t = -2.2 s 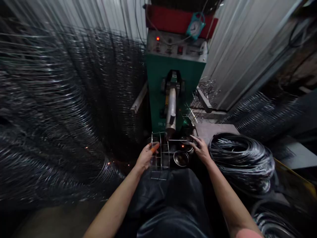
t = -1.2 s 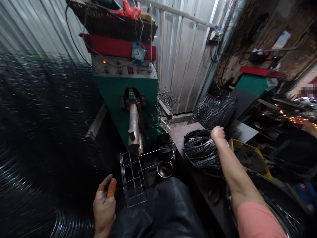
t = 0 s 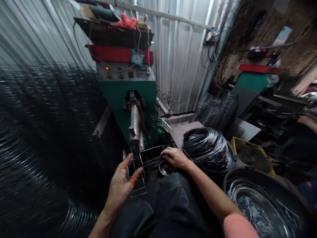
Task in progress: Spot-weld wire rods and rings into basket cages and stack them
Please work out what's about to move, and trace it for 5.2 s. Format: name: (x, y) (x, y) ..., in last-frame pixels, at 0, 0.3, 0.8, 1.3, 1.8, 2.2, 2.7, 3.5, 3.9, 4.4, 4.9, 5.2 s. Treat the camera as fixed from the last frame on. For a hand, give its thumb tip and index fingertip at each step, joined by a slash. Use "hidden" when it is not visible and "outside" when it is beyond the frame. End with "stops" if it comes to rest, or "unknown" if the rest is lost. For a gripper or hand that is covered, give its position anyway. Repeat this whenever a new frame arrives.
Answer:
wire basket cage with hoop: (138, 171) (137, 168) (139, 168) (136, 168) (133, 163) (134, 163) (133, 161) (135, 160) (135, 162) (136, 197) (151, 191) (137, 188)
thin wire ring: (148, 159) (148, 149) (154, 158) (154, 154) (147, 154) (145, 154) (145, 153) (146, 148) (147, 148) (156, 171) (178, 183) (161, 167)
left hand: (140, 169)/(131, 155) (131, 167)/(127, 163) (128, 163)/(127, 161) unknown
right hand: (163, 157)/(160, 157) (159, 148)/(156, 147) (158, 156)/(156, 156) (147, 160)/(148, 158) (149, 153)/(149, 153) (148, 153)/(148, 154) (147, 151)/(148, 152) (146, 146)/(147, 148) (146, 149)/(147, 150) (179, 179)/(172, 165) (160, 234)/(163, 230) (147, 215)/(152, 215)

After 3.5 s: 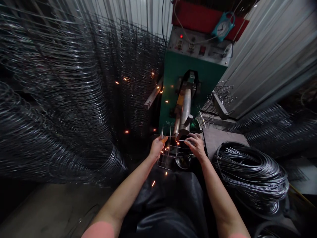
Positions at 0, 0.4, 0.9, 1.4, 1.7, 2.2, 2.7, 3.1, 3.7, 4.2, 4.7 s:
wire basket cage with hoop: (171, 148) (171, 149) (162, 182) (177, 188) (169, 179) (171, 164) (166, 157) (169, 154) (171, 155) (170, 154) (169, 149)
thin wire ring: (183, 141) (185, 143) (186, 170) (209, 200) (199, 174) (192, 162) (181, 153) (183, 144) (183, 141) (183, 149) (182, 142)
left hand: (168, 136)/(167, 139) (167, 139)/(166, 140) (146, 160)/(156, 163) (140, 174)/(153, 178) (166, 189)/(161, 168) (170, 162)/(164, 150) (166, 157)/(160, 149) (171, 149)/(164, 144) (169, 145)/(164, 143) (170, 145)/(166, 143) (169, 142)/(164, 140)
right hand: (185, 140)/(185, 141) (185, 143)/(184, 144) (205, 192)/(204, 173) (176, 236)/(177, 232) (171, 212)/(173, 212) (183, 178)/(185, 181) (183, 150)/(183, 152) (185, 143)/(185, 145) (183, 138)/(184, 141) (187, 146)/(190, 150) (184, 141)/(189, 144)

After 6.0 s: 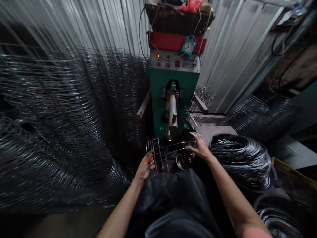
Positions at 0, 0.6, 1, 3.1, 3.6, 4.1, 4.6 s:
wire basket cage with hoop: (160, 157) (173, 188) (178, 216) (176, 200) stops
thin wire ring: (176, 149) (173, 160) (176, 159) (171, 158) stops
left hand: (152, 155)/(153, 152) (146, 161)/(140, 142) (165, 140)/(166, 135) (165, 144)/(168, 142) (164, 144)/(168, 142) (164, 143)/(168, 141) (160, 142)/(161, 146)
right hand: (186, 148)/(188, 135) (173, 155)/(173, 154) (188, 141)/(183, 136) (178, 143)/(174, 143) (180, 142)/(179, 145) (184, 144)/(183, 149) (184, 145)/(183, 150)

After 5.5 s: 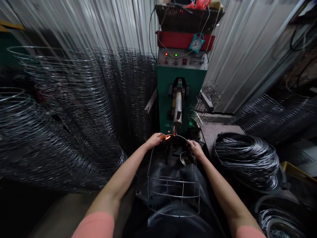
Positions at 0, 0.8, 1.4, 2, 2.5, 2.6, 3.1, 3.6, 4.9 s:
wire basket cage with hoop: (174, 187) (172, 188) (167, 185) (166, 183) (165, 181) (165, 181) (164, 181) (156, 167) (158, 155)
thin wire ring: (173, 153) (173, 156) (172, 153) (175, 157) (178, 160) (178, 161) (178, 162) (174, 154) (173, 144)
small metal wire piece: hidden hidden hidden hidden hidden hidden (275, 222) (183, 151) (176, 137)
left hand: (167, 135)/(167, 139) (141, 171)/(142, 185) (151, 202)/(155, 194) unknown
right hand: (187, 140)/(188, 145) (249, 194)/(250, 195) outside outside outside outside (273, 221)/(272, 224) (183, 151)/(182, 154) (178, 138)/(178, 141)

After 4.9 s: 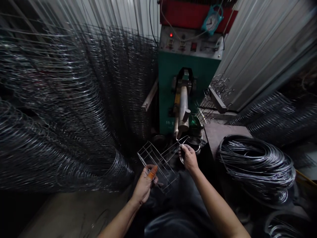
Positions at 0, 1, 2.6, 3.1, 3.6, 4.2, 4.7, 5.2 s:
wire basket cage with hoop: (158, 165) (161, 171) (170, 198) (168, 195) (165, 192) (156, 192) (160, 183) (159, 172)
thin wire ring: (174, 149) (172, 148) (174, 166) (178, 166) (182, 167) (177, 160) (177, 156) (175, 151)
small metal wire piece: hidden hidden hidden hidden outside (186, 162) (183, 153) (180, 146)
left hand: (157, 167)/(155, 168) (158, 163)/(154, 165) (158, 229)/(154, 204) unknown
right hand: (181, 145)/(181, 147) (176, 174)/(172, 177) outside outside outside (187, 163)/(186, 168) (185, 153)/(183, 157) (182, 146)/(182, 149)

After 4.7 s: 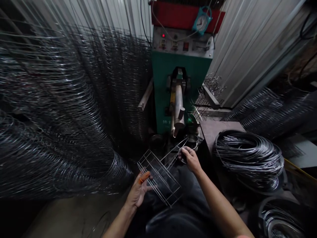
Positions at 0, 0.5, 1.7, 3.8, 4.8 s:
wire basket cage with hoop: (159, 175) (158, 165) (155, 164) outside hidden
thin wire ring: (175, 152) (173, 147) (167, 143) hidden hidden
small metal wire piece: (180, 148) (178, 142) (174, 132) hidden hidden
shallow wire basket frame: hidden hidden hidden (64, 174) (175, 175)
left hand: (146, 175)/(147, 167) (146, 169)/(145, 163) (147, 162)/(148, 157) (56, 175)/(44, 168) (180, 178)/(174, 166)
right hand: (182, 148)/(181, 153) (179, 142)/(179, 145) (175, 164)/(172, 165) (169, 198)/(170, 191) (189, 183)/(180, 179)

